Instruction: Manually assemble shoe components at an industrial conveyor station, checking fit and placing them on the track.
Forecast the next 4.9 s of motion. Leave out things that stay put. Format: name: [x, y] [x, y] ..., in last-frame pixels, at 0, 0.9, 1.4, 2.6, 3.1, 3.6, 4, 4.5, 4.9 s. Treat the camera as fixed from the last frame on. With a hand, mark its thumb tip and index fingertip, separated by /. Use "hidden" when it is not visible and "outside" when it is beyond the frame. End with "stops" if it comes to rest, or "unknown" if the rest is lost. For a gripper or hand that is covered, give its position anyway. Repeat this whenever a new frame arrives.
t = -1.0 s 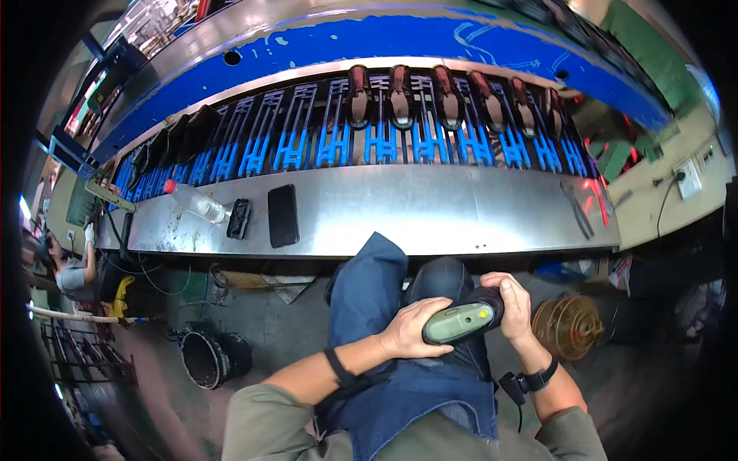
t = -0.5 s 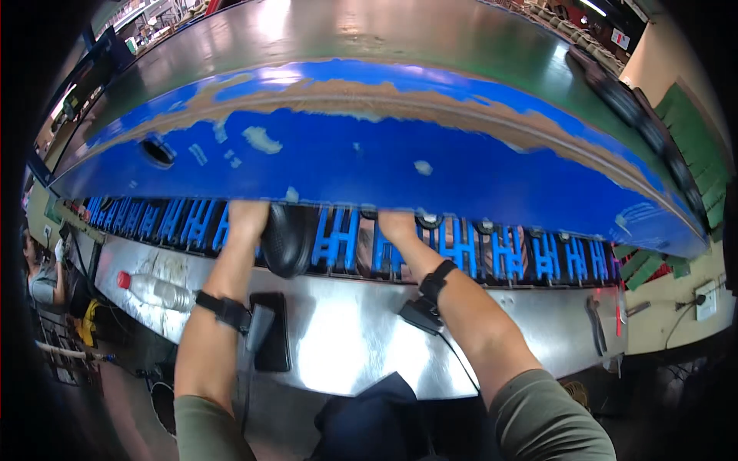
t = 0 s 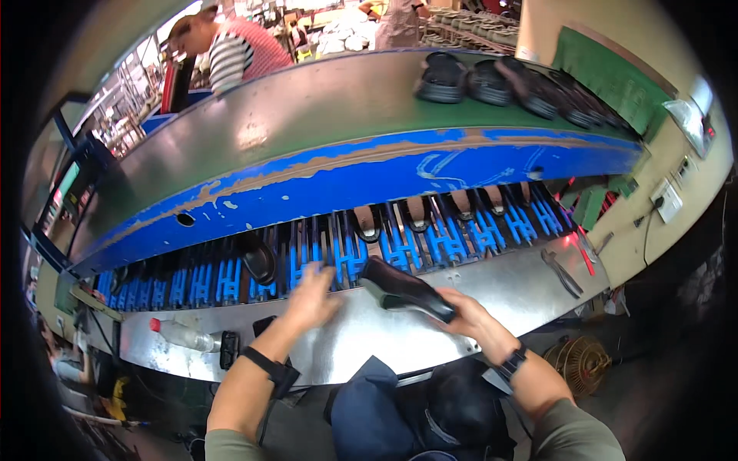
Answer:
black perforated shoe upper on last: [404, 290] [570, 380] outside outside outside outside outside outside outside
black rubber sole: [442, 78] [398, 404] [373, 425] outside outside [431, 459] [466, 429] [386, 359] [402, 440]
left hand: [331, 302]/[326, 269] outside [344, 392]/[334, 377] outside outside outside outside/[471, 449] outside/[393, 426] outside/[379, 440]
right hand: [439, 285]/[429, 284] [531, 349]/[545, 320] [498, 446]/[462, 430] outside outside outside [508, 431]/[463, 437] [451, 449]/[429, 423] outside/[408, 447]

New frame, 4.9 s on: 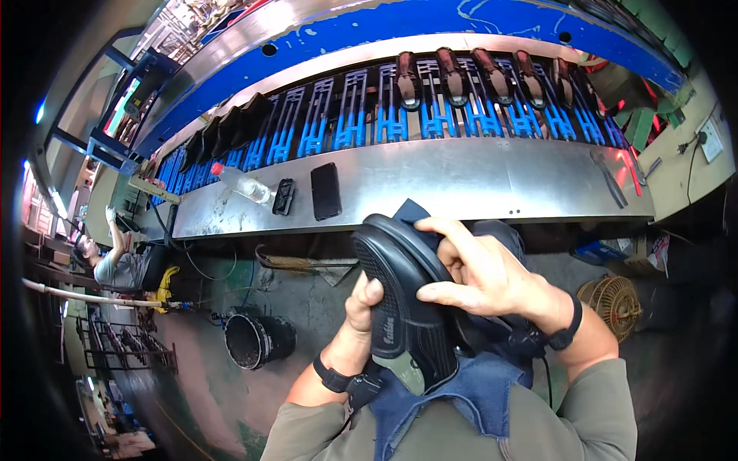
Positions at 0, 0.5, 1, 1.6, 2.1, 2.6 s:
black perforated shoe upper on last: [401, 309] [424, 312] [423, 311] [459, 273] [459, 265] [456, 233]
black rubber sole: [432, 271] [469, 294] [448, 291] [462, 302] [465, 298] [464, 251]
left hand: [376, 281]/[410, 245] [424, 290]/[398, 220] [395, 248]/[422, 237] [413, 262]/[429, 257] [462, 339]/[461, 338] [458, 267]/[451, 250]
right hand: [432, 289]/[436, 235] [464, 274]/[439, 238] [468, 347]/[466, 298] [455, 263]/[455, 225] [492, 346]/[490, 338] [469, 263]/[475, 241]

